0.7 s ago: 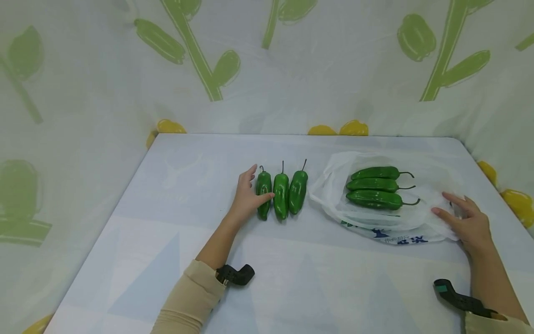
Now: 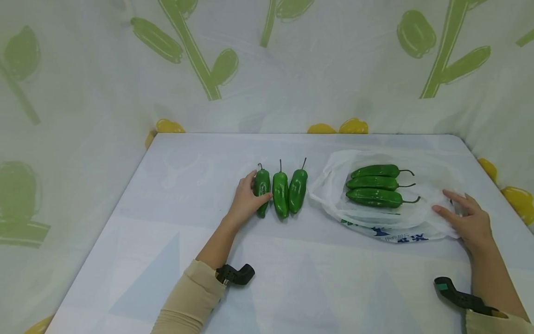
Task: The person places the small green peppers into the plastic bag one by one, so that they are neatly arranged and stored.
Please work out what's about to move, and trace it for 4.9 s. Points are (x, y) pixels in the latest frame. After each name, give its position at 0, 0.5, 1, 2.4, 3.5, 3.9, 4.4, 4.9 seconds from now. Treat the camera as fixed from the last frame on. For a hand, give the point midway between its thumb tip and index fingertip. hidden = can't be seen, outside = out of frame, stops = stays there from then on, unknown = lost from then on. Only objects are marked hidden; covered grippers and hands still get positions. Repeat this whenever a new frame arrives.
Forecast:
small green pepper: (262, 191) (258, 179) (262, 173) (351, 177) (376, 209) (376, 209) (371, 207) (371, 207)
left hand: (262, 182) (256, 180) (261, 174) (350, 178) (373, 205) (372, 204) (368, 199) (352, 194)

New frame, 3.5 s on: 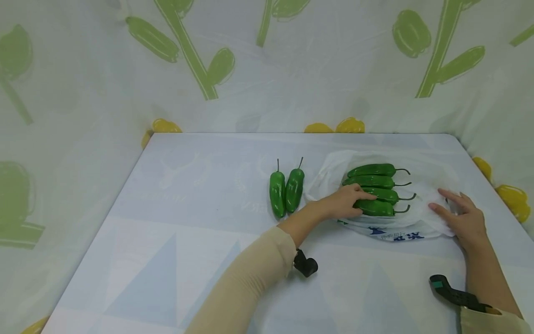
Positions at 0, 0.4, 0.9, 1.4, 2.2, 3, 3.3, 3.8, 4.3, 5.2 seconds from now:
small green pepper: (277, 194) (277, 194) (277, 194) (277, 194) (277, 194) (277, 194) (278, 193) (268, 181) (268, 179) (283, 183)
left hand: (369, 204) (368, 203) (364, 198) (348, 193) (308, 188) (280, 182) (277, 183) (267, 179) (269, 176) (285, 181)

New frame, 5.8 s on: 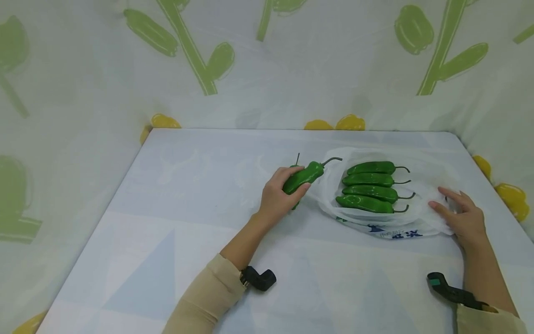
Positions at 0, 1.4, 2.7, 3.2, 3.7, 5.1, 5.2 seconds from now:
small green pepper: (302, 177) (375, 170) (372, 173) stops
small green pepper: (294, 190) (294, 190) (294, 190) (294, 190) (294, 190) (294, 177) (292, 176)
left hand: (305, 177) (378, 171) (381, 170) (367, 168) (344, 170) (291, 178) (289, 177)

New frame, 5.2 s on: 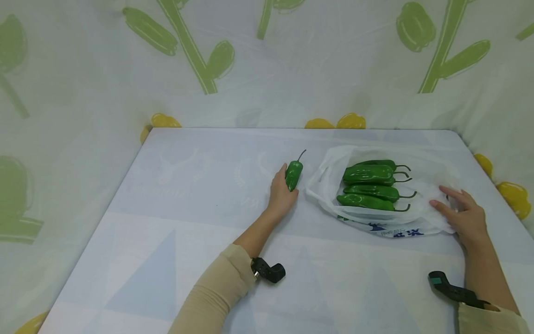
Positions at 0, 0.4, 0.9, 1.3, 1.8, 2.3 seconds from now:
small green pepper: (293, 175) (291, 169) (296, 165) (313, 162) (349, 167) (372, 172)
left hand: (289, 177) (288, 168) (297, 161) (315, 159) (350, 165) (371, 175)

